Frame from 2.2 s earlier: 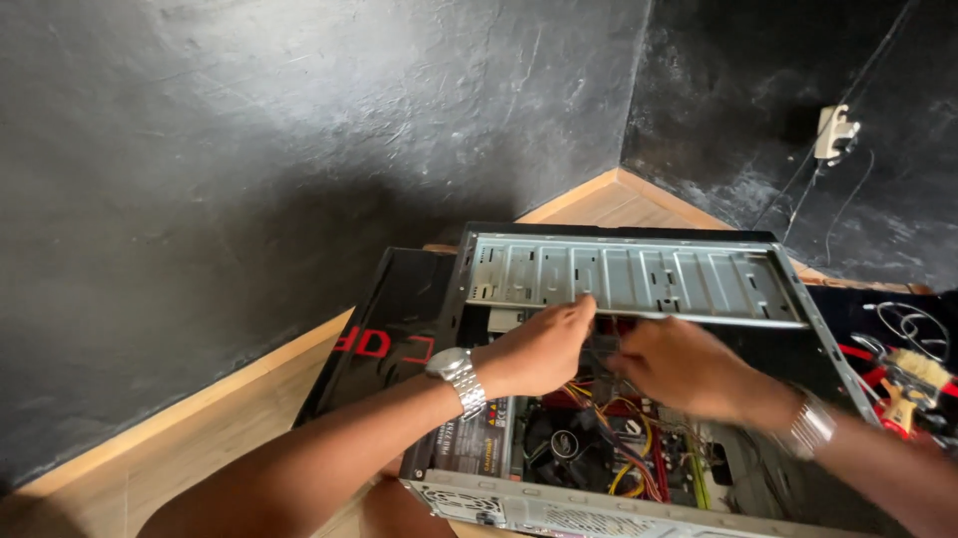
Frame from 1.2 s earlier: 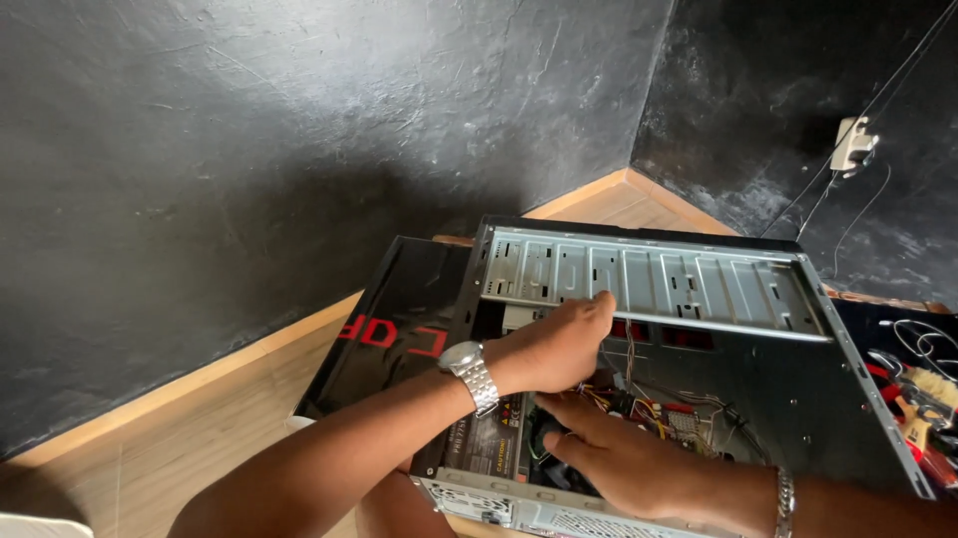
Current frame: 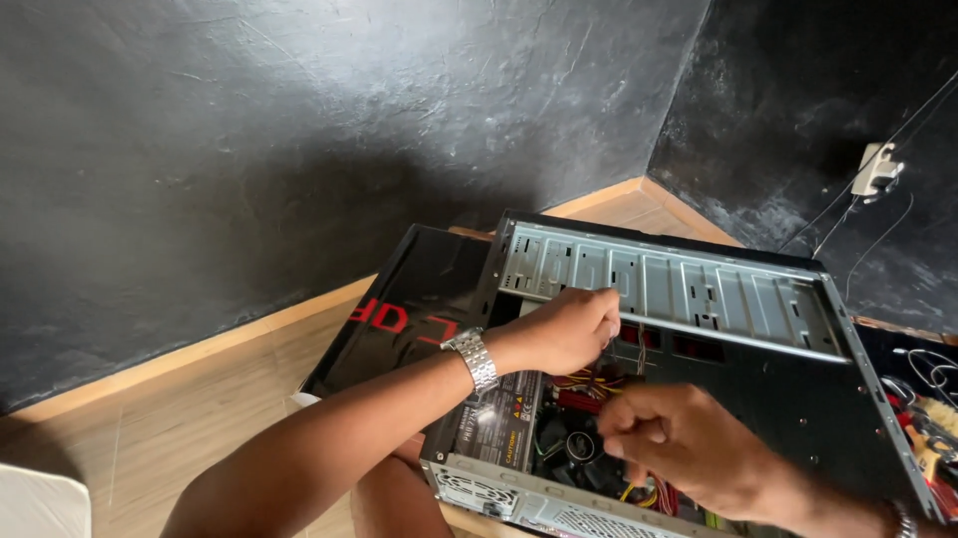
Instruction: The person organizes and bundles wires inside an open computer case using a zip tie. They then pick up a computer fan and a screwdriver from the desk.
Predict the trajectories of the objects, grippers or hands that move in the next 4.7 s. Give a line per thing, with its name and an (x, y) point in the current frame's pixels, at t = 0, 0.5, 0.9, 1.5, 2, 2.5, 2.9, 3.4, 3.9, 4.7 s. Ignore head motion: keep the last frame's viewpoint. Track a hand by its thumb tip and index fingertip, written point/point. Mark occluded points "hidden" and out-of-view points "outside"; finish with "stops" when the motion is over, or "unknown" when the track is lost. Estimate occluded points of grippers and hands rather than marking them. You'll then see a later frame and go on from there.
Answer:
bundle of multicolored wires: (591, 383) (593, 377) (614, 377) (607, 377) (615, 375) (617, 376) (621, 372) (620, 368) (616, 368) (604, 386)
left hand: (609, 320)/(611, 337) (609, 323)/(604, 342) (590, 364)/(567, 379) (607, 376)/(606, 379) (597, 359)/(594, 373) (594, 357)/(584, 368) (591, 355)/(585, 361) (599, 357)/(606, 365) (602, 362)/(602, 368) (584, 366)/(609, 373)
right hand: (606, 437)/(599, 441) (671, 361)/(591, 340) (632, 354)/(641, 364) (619, 392)/(601, 379) (647, 410)/(639, 394) (641, 466)/(640, 438) (640, 448)/(655, 443) (671, 389)/(686, 425) (644, 375)/(620, 351) (612, 354)/(607, 358)

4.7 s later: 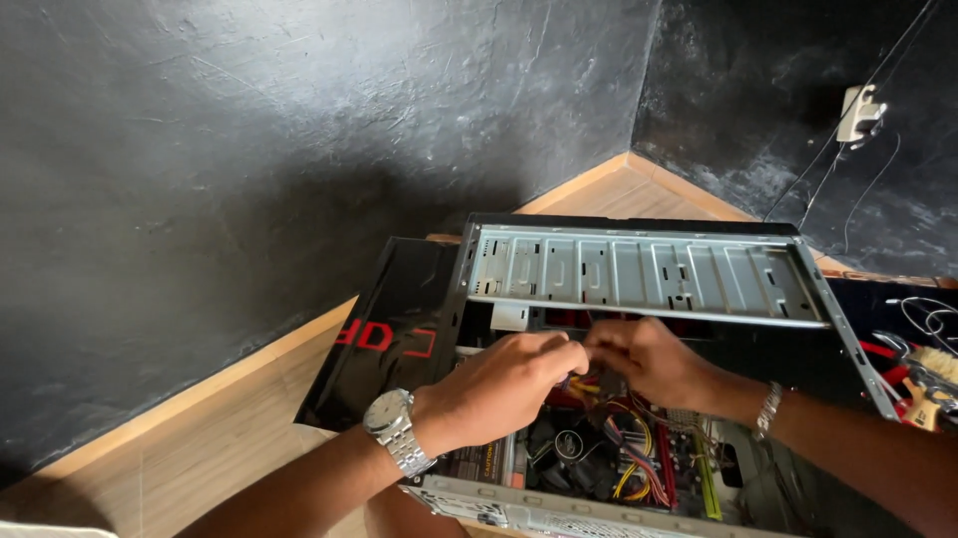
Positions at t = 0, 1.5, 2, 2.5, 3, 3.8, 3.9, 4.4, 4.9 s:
bundle of multicolored wires: (581, 384) (574, 370) (561, 375) (563, 379) (570, 380) (573, 369) (574, 368) (573, 377) (577, 369)
thin purple cable tie: hidden hidden (559, 354) (561, 379) (563, 377) (565, 370) (567, 368) (566, 376) (571, 369)
left hand: (553, 369)/(578, 373) (546, 374)/(589, 349) (552, 378)/(551, 373) (544, 389)/(549, 372) (543, 382)/(555, 369) (551, 372)/(556, 362) stops
right hand: (588, 349)/(584, 354) (547, 431)/(530, 405) (577, 330)/(535, 334) (582, 367)/(570, 371) (564, 388)/(565, 393) (553, 425)/(539, 428) (568, 430)/(557, 453) (573, 463)/(556, 449) (546, 426)/(531, 438)

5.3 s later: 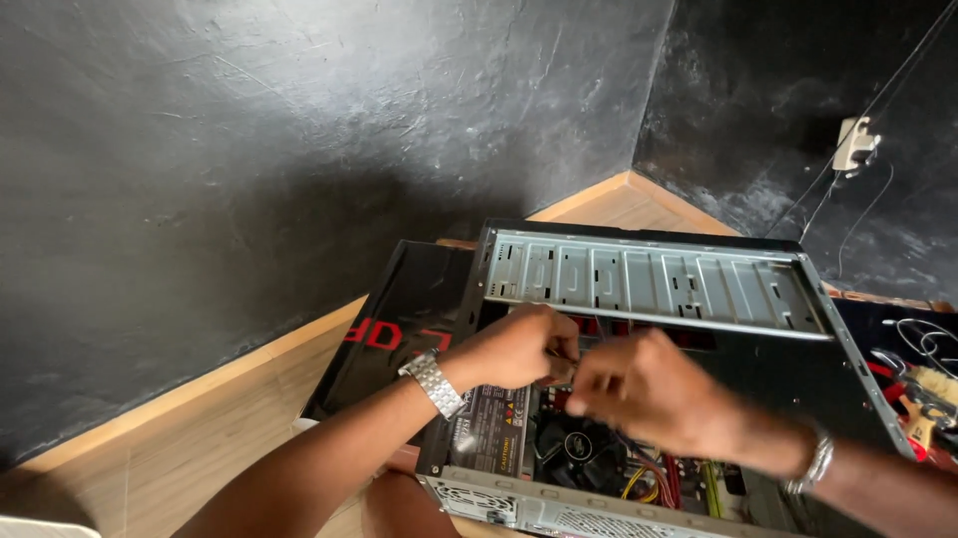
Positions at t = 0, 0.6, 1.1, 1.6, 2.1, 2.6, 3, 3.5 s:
bundle of multicolored wires: (569, 374) (567, 386) (582, 383) (588, 371) (564, 380) (584, 379) (588, 377) (584, 383)
left hand: (571, 371)/(568, 371) (562, 386)/(563, 380) (564, 380)/(582, 367) (555, 368)/(579, 363) (571, 365)/(561, 382) (571, 364)/(568, 383) (601, 377)/(588, 380) (593, 364)/(603, 352)
right hand: (570, 402)/(571, 413) (575, 359)/(566, 355) (607, 366)/(598, 384) (578, 409)/(575, 401) (591, 389)/(592, 397) (594, 366)/(588, 366) (592, 356)/(585, 356) (587, 353)/(589, 362)

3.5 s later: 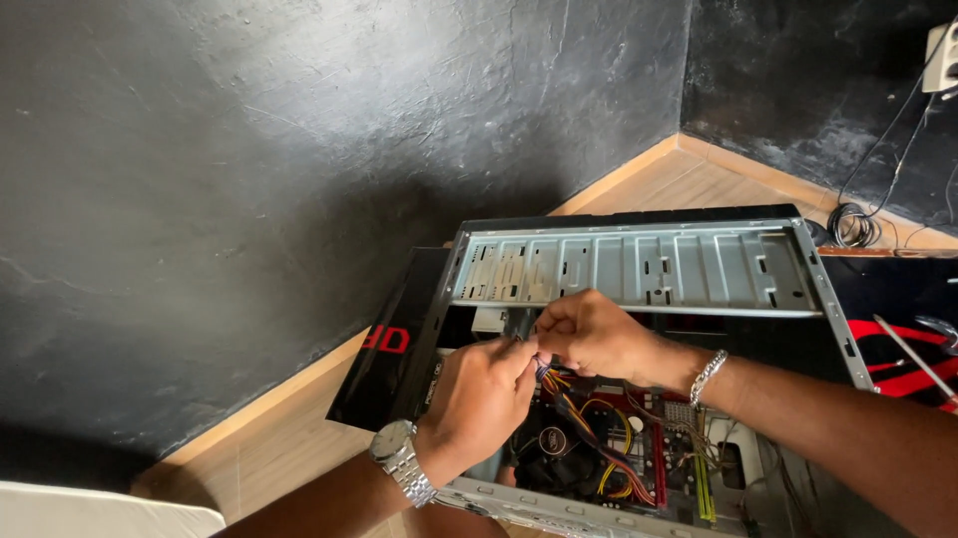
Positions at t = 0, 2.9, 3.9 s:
bundle of multicolored wires: (549, 375) (562, 365) (569, 331)
thin purple cable tie: (542, 368) (554, 356) (568, 346)
left hand: (534, 359)/(541, 346) (528, 393)/(508, 416) (509, 453)/(497, 458)
right hand: (540, 346)/(540, 355) (622, 342)/(569, 319) outside

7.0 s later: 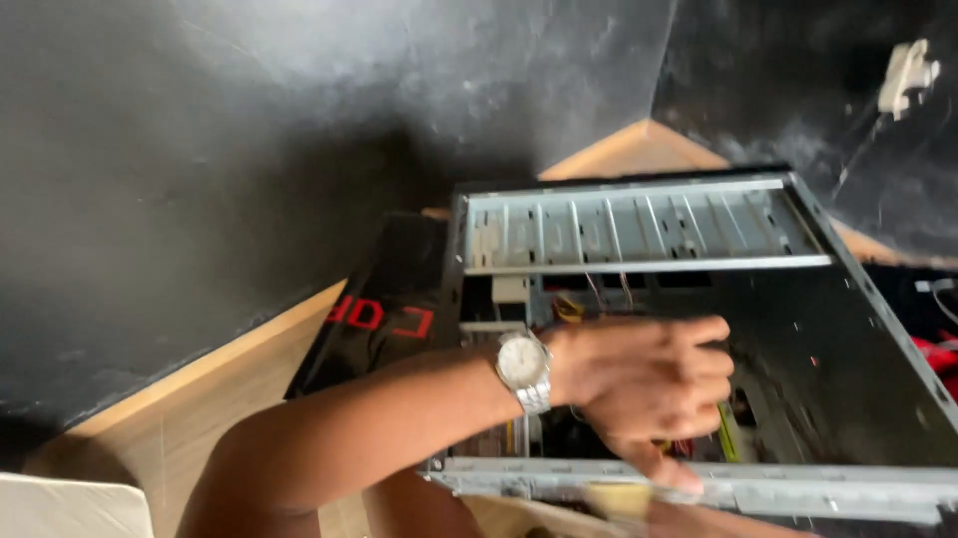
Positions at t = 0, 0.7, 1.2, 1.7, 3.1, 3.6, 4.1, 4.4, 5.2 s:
open computer case: (659, 344) (693, 360) (650, 345) (583, 331) (631, 369) stops
wooden paintbrush: hidden outside outside (863, 478) outside stops
black computer fan: hidden outside outside outside hidden outside outside outside (809, 446)
left hand: (692, 502)/(656, 418) (693, 519)/(691, 423) (521, 476)/(508, 441) (413, 406)/(434, 386) unknown

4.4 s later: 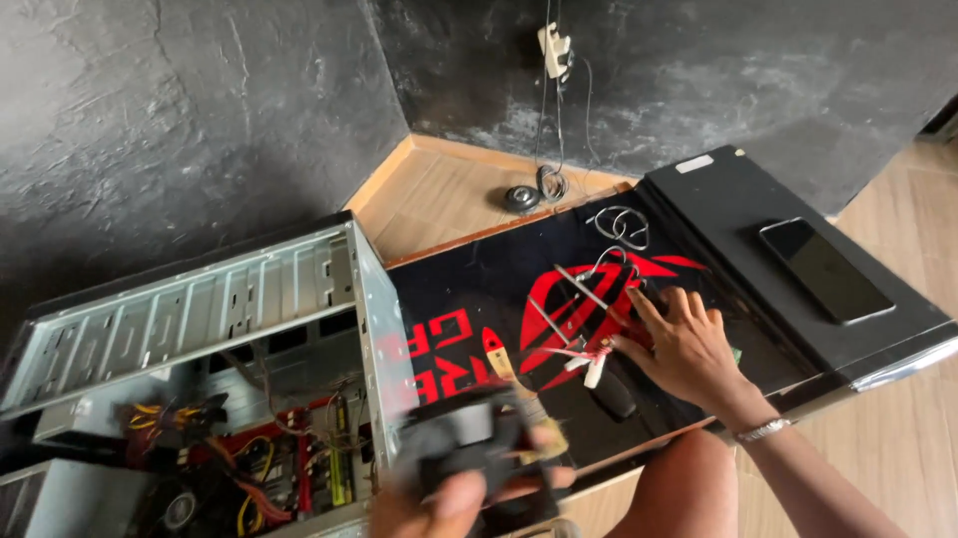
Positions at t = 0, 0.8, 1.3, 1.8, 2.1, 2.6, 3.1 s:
black computer fan: (467, 448) (229, 435) (215, 432) (202, 403) (160, 397) (481, 324) (502, 328)
thin black cable: (626, 272) (649, 281) (652, 310) (633, 247) (605, 229) (553, 258) (553, 258)
green RAM stick: (694, 356) (694, 356) (713, 382) (694, 364) stops
left hand: (475, 471)/(501, 411) (243, 454)/(252, 436) (211, 451)/(241, 396) (196, 414)/(214, 373) (156, 419)/(185, 357) (497, 323)/(515, 281) (508, 338)/(513, 311)
right hand: (617, 341)/(634, 288) (670, 335)/(658, 301) (676, 334)/(663, 317) (646, 250)/(636, 245) (610, 246)/(617, 215) (599, 292)/(586, 280) (571, 340)/(555, 320)

